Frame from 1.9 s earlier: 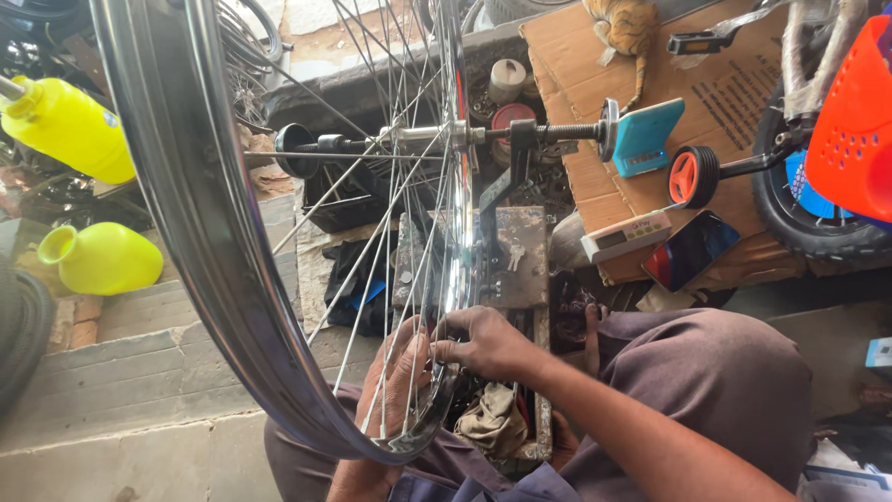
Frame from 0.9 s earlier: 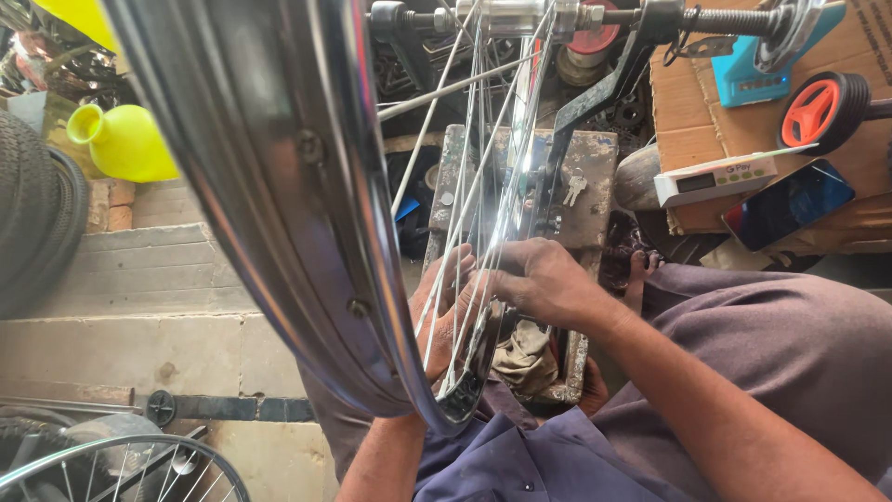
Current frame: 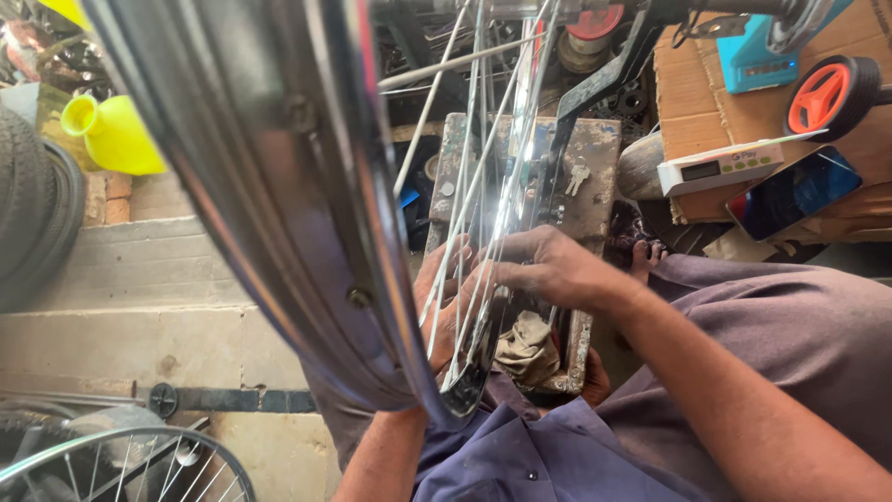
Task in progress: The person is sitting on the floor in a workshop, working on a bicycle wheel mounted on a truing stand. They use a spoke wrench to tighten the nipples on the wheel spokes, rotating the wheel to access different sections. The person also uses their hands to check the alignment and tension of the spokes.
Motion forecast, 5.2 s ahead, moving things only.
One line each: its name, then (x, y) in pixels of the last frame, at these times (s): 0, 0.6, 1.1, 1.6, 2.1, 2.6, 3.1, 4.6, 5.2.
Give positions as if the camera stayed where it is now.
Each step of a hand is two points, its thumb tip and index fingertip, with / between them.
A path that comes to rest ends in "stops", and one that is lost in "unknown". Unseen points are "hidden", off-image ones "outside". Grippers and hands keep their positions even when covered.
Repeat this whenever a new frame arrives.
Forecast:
chrome spoked bicycle wheel: (341, 181) (348, 180) (329, 170) (359, 168) (360, 162) (362, 167) (344, 170) (353, 179) (321, 172)
right hand: (485, 273)/(472, 268) (480, 269)/(508, 269) (484, 266)/(483, 266) (489, 282)/(507, 282) (484, 256)/(477, 267) (476, 277)/(514, 273) (495, 274)/(480, 251) (477, 264)/(496, 258) (484, 273)/(476, 269)

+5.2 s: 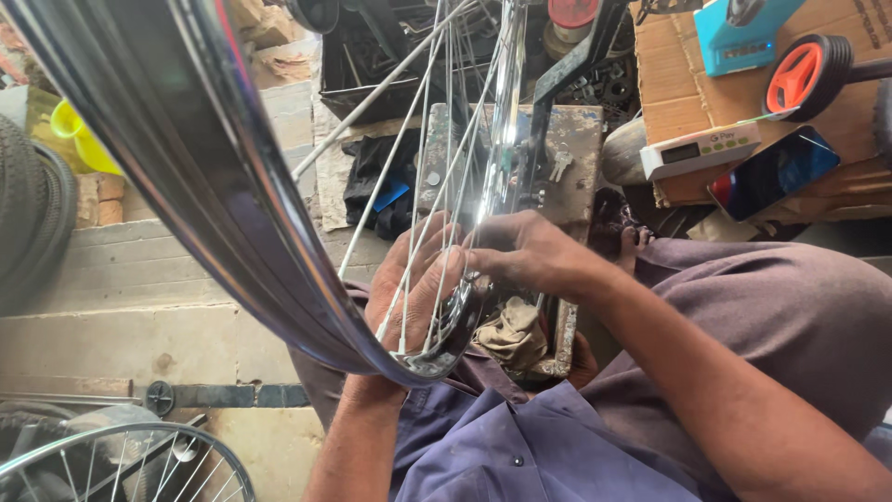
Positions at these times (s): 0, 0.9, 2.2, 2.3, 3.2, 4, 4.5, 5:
chrome spoked bicycle wheel: (300, 160) (329, 162) (311, 159) (307, 158) (328, 166) (329, 163) (339, 164) (331, 164)
round metal spoke wrench: (471, 247) (478, 243) (481, 254) (477, 257) (473, 285) (480, 268) (474, 284) (472, 280)
left hand: (450, 255)/(445, 217) (456, 256)/(454, 224) (457, 257)/(450, 229) (456, 258)/(442, 227) (442, 258)/(455, 233) (446, 254)/(451, 231) (445, 253)/(457, 232) (445, 259)/(462, 234)
right hand: (467, 262)/(460, 258) (472, 249)/(484, 249) (461, 247)/(486, 248) (468, 273)/(478, 261) (479, 297)/(492, 308) (480, 275)/(468, 262) (486, 305)/(468, 264) (481, 296)/(463, 280)

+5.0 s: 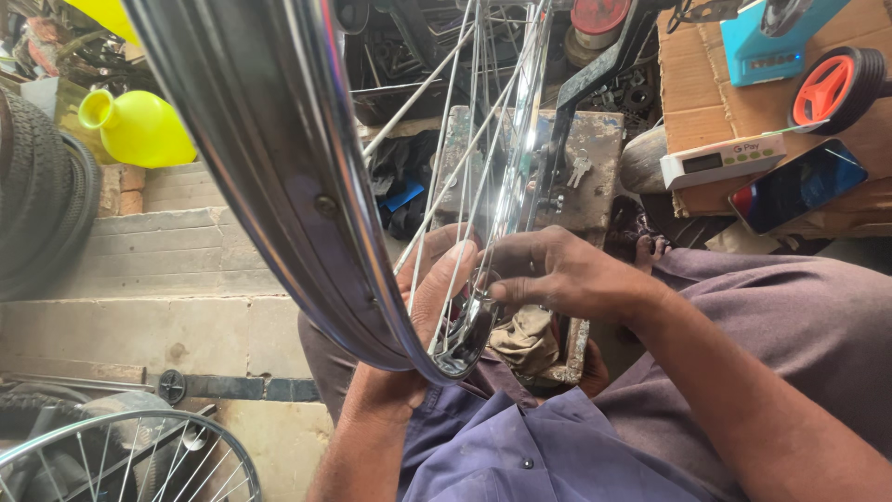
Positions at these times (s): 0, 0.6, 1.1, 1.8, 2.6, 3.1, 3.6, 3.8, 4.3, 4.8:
chrome spoked bicycle wheel: (351, 160) (328, 160) (326, 161) (335, 156) (355, 167) (346, 164) (362, 167) (352, 162) (357, 159) (365, 158)
round metal spoke wrench: (485, 280) (474, 278) (472, 311) (486, 274) (493, 242) (492, 265) (495, 270) (490, 276) (485, 274) (494, 276)
left hand: (461, 258)/(478, 233) (455, 252)/(467, 227) (446, 220)/(455, 182) (472, 252)/(465, 218) (477, 257)/(462, 233) (479, 253)/(460, 231) (481, 250)/(468, 227) (478, 254)/(458, 233) (477, 258)/(462, 235) (482, 259)/(472, 235)
right hand: (494, 296)/(476, 279) (477, 287)/(483, 289) (483, 331)/(451, 307) (469, 275)/(504, 286) (497, 244)/(500, 241) (485, 262)/(477, 259) (493, 276)/(476, 272) (477, 277)/(470, 266) (480, 284)/(462, 282) (471, 288)/(480, 275)

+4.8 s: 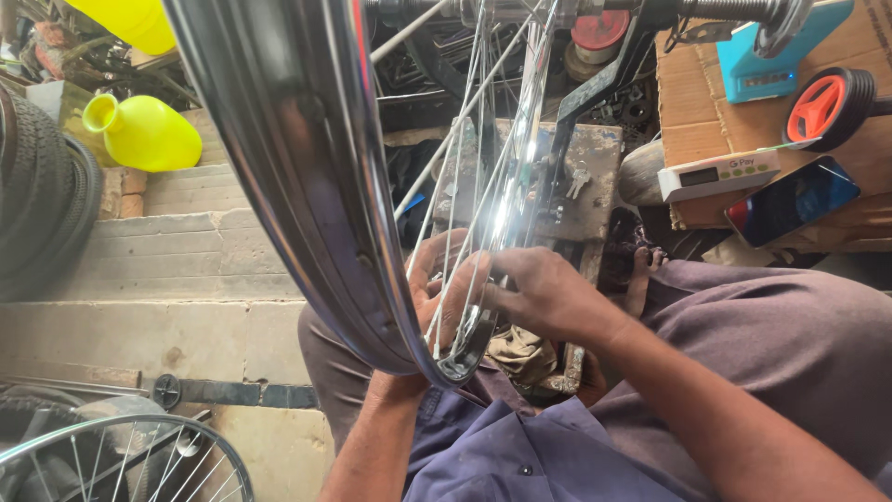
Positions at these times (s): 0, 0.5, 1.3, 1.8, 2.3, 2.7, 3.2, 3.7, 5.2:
chrome spoked bicycle wheel: (368, 165) (343, 164) (329, 165) (346, 169) (359, 172) (401, 180) (393, 185) (403, 181) (376, 174)
round metal spoke wrench: (492, 282) (486, 281) (473, 279) (482, 272) (494, 244) (523, 231) (517, 229) (519, 231) (485, 271)
left hand: (481, 264)/(471, 241) (483, 256)/(461, 233) (469, 266)/(453, 238) (477, 262)/(465, 239) (476, 264)/(462, 240) (477, 274)/(475, 247) (443, 206)/(445, 164) (472, 241)/(484, 232) (471, 258)/(476, 246)
right hand: (469, 293)/(478, 281) (468, 279)/(491, 281) (455, 308)/(452, 238) (476, 286)/(460, 245) (482, 250)/(480, 229) (532, 227)/(528, 206) (524, 232)/(524, 212) (528, 232)/(524, 215) (486, 282)/(467, 279)

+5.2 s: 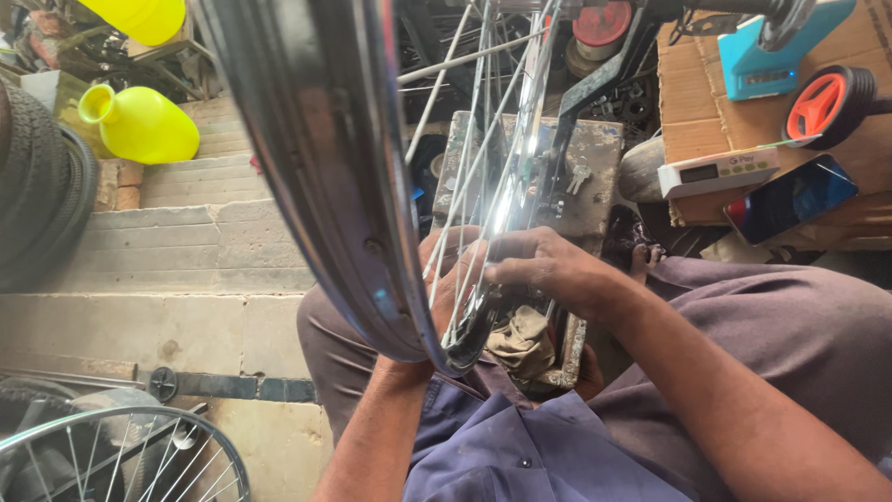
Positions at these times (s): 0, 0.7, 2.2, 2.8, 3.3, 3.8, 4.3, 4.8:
chrome spoked bicycle wheel: (383, 162) (379, 164) (374, 162) (395, 163) (359, 158) (379, 165) (413, 172) (505, 148)
round metal spoke wrench: (491, 262) (498, 252) (496, 248) (482, 298) (480, 277) (478, 281) (601, 162) (583, 167)
left hand: (477, 248)/(481, 237) (478, 246)/(482, 241) (477, 246)/(490, 249) (454, 240)/(478, 224) (411, 220)/(439, 229) (397, 235)/(397, 206) (413, 274)/(409, 252) (449, 377)/(445, 349)
right hand: (492, 273)/(472, 270) (506, 259)/(493, 242) (474, 254)/(497, 243) (501, 303)/(463, 280) (479, 295)/(468, 276) (471, 302)/(480, 285) (603, 162)/(594, 134) (589, 170)/(582, 147)

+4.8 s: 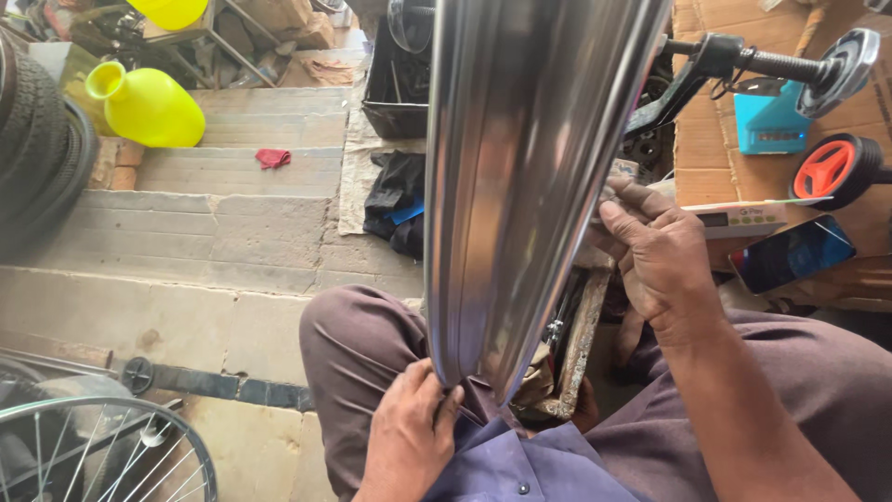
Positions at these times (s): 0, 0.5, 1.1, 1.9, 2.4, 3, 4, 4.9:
chrome spoked bicycle wheel: (530, 174) (494, 177) (492, 181) (453, 178) stops
round metal spoke wrench: (604, 201) (584, 217) (555, 254) (527, 294) stops
left hand: (453, 397)/(452, 368) (451, 378)/(455, 357) (463, 379)/(465, 364) stops
right hand: (610, 205)/(603, 182) (594, 212)/(590, 193) (557, 256)/(555, 236) (528, 289)/(523, 280) stops

